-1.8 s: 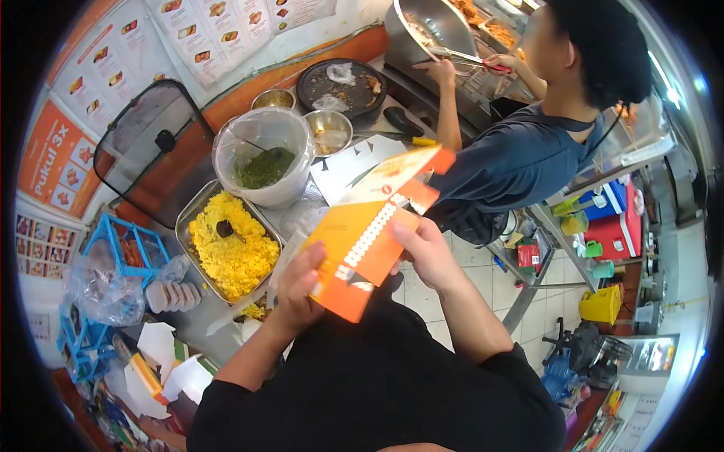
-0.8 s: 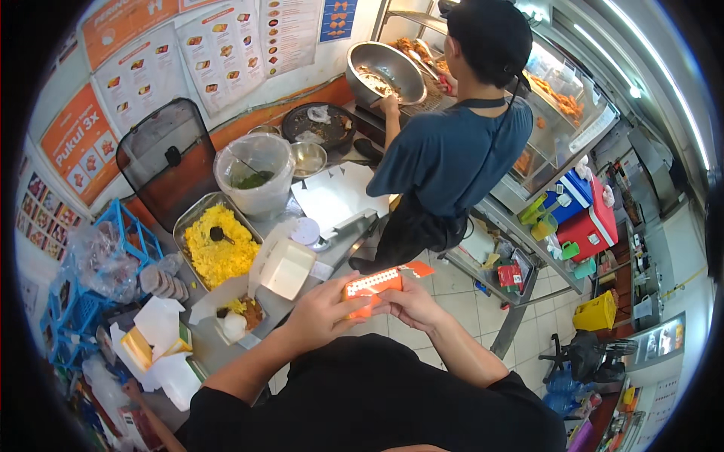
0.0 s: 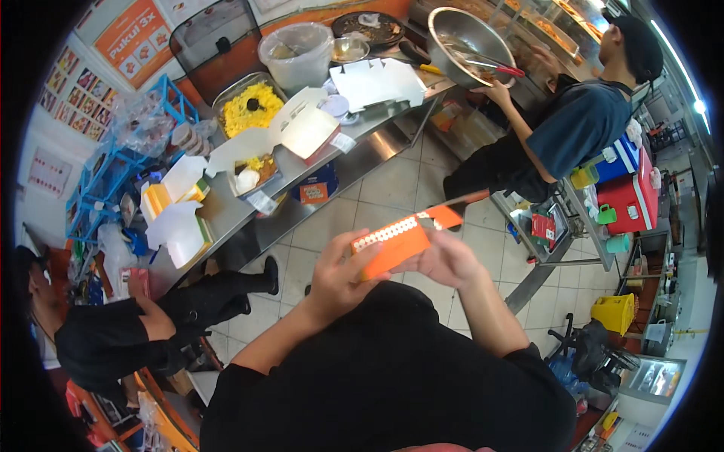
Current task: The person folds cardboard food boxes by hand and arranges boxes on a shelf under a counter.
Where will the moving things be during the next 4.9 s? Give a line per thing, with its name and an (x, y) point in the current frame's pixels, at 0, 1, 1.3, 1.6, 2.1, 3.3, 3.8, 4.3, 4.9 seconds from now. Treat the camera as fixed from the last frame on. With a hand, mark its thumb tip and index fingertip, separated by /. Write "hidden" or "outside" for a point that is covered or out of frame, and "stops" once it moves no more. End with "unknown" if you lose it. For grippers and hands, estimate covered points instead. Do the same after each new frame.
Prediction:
orange, yellow and green cardboard food box: (396, 243) (281, 291) (322, 319) (273, 315) (256, 330) (332, 260) (133, 159) (145, 163) (145, 163)
left hand: (387, 276)/(379, 243) (257, 257)/(271, 259) (302, 305)/(308, 285) (257, 313)/(248, 309) (234, 331)/(236, 321) (318, 270)/(312, 264) (190, 128)/(174, 123) (352, 93)/(338, 96) (348, 98)/(332, 102)
right hand: (432, 226)/(399, 225) (289, 345)/(276, 325) (321, 323)/(324, 321) (278, 307)/(283, 310) (255, 327)/(265, 323) (349, 264)/(338, 248) (434, 183)/(429, 179) (441, 122)/(437, 123) (405, 105)/(393, 91)

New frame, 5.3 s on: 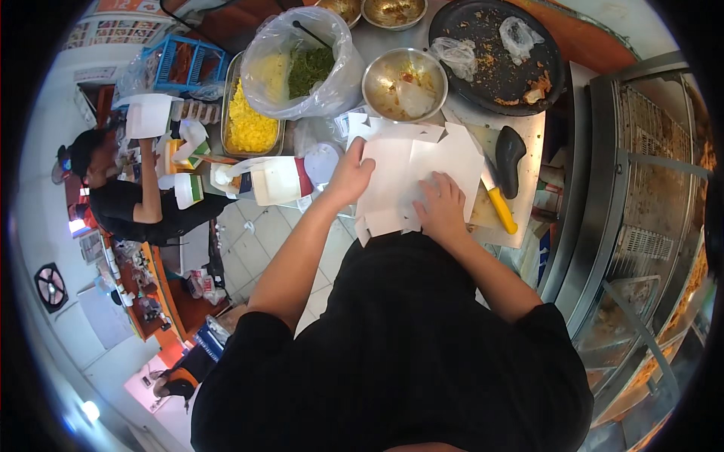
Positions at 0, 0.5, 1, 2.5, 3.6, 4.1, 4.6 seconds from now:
orange, yellow and green cardboard food box: (414, 181) (316, 264) (160, 297) (150, 279) (263, 328) (243, 315) (200, 282)
left hand: (371, 158)/(369, 143) (340, 284)/(318, 253) (193, 314)/(174, 301) (161, 282)/(145, 275) (276, 305)/(285, 284) (255, 301)/(257, 294) (229, 279)/(235, 274)
right hand: (421, 202)/(426, 177) (383, 222)/(353, 224) (185, 270)/(192, 265) (181, 291)/(186, 291) (287, 326)/(286, 321) (270, 305)/(278, 309) (221, 280)/(222, 275)

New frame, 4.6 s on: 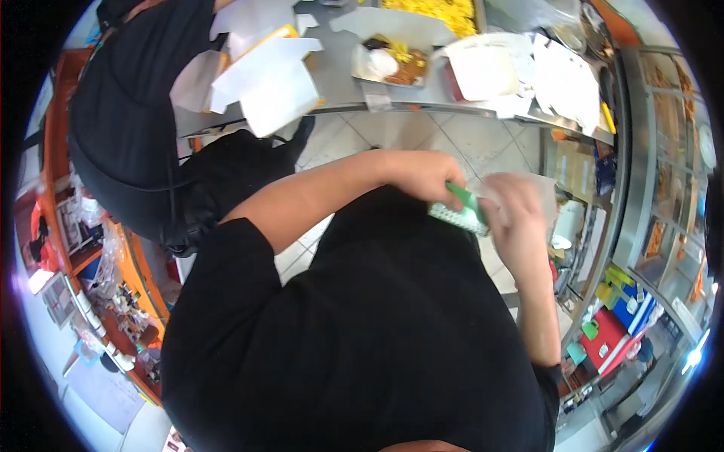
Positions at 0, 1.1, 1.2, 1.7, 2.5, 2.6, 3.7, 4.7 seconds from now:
orange, yellow and green cardboard food box: (475, 207) (272, 40) (259, 41) (390, 5) hidden hidden hidden hidden
orange, yellow and green cardboard food box: (566, 84) (566, 84) (566, 84) (566, 84) (553, 83) (552, 83) (617, 93) (559, 34)
left hand: (455, 211)/(447, 205) (301, 65)/(290, 72) (279, 64)/(267, 68) (468, 65)/(458, 67) (528, 67)/(510, 51) (528, 72)/(509, 55) (594, 86)/(598, 57) (560, 92)/(580, 60)
right hand: (492, 198)/(496, 186) (515, 150)/(509, 142) (530, 156)/(524, 148) (585, 134)/(584, 127) (554, 106)/(563, 89) (553, 107)/(562, 90) (624, 100)/(609, 95) (582, 58)/(551, 26)

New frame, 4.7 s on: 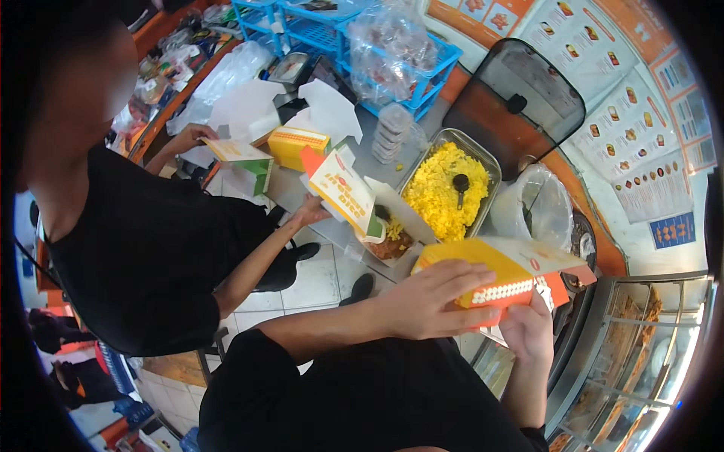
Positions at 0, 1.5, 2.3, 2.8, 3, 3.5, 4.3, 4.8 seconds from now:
orange, yellow and green cardboard food box: (503, 282) (482, 396) (417, 354) (384, 349) (374, 338) (285, 118) hidden hidden
left hand: (472, 326)/(496, 312) (487, 383)/(486, 360) (384, 368)/(377, 359) (364, 362)/(365, 354) (355, 357)/(355, 350) (314, 149)/(299, 159) (478, 283)/(475, 281) (489, 284)/(471, 269)
right hand: (514, 304)/(508, 270) (484, 399)/(479, 398) (406, 364)/(407, 365) (398, 352)/(404, 342) (381, 359)/(382, 346) (425, 331)/(422, 317) (516, 331)/(521, 323) (503, 320)/(517, 302)

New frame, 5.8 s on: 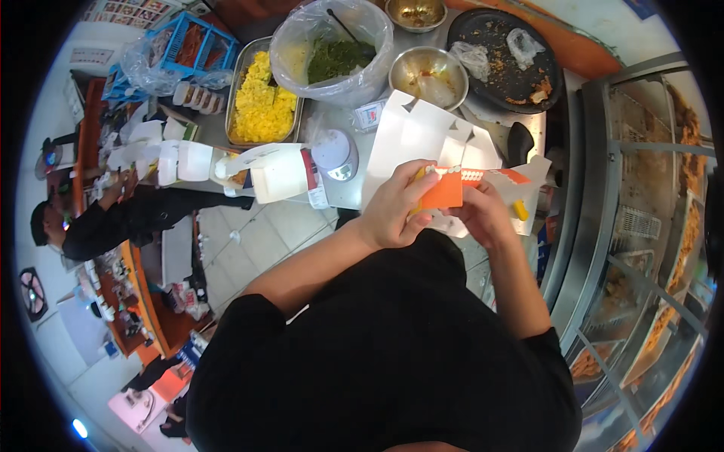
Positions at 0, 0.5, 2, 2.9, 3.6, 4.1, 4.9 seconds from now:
orange, yellow and green cardboard food box: (464, 190) (383, 240) (343, 290) (328, 339) (244, 291) (95, 144) hidden
left hand: (431, 215)/(435, 171) (338, 257)/(359, 246) (327, 264)/(348, 250) (322, 322)/(322, 317) (248, 299)/(249, 296) (117, 138)/(110, 135) outside
right hand: (457, 185)/(446, 180) (389, 239)/(393, 219) (339, 295)/(342, 289) (345, 341)/(342, 330) (269, 298)/(251, 280) (261, 265)/(261, 254) (276, 450)/outside

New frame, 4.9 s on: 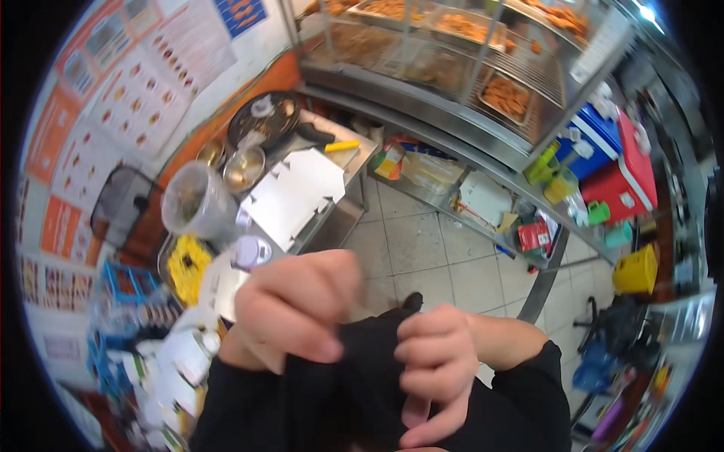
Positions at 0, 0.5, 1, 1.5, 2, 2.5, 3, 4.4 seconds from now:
left hand: (322, 363)/(323, 347) (564, 217)/(580, 216) (561, 259)/(567, 232) (415, 237)/(412, 226) (360, 320)/(352, 325) (409, 388)/(416, 395) (430, 432)/(436, 431) (393, 426)/(406, 424)
right hand: (400, 391)/(396, 399) (623, 223)/(621, 265) (596, 228)/(592, 268) (430, 240)/(432, 234) (474, 318)/(466, 331) (527, 330)/(512, 347) (515, 335)/(503, 350) (369, 350)/(375, 337)

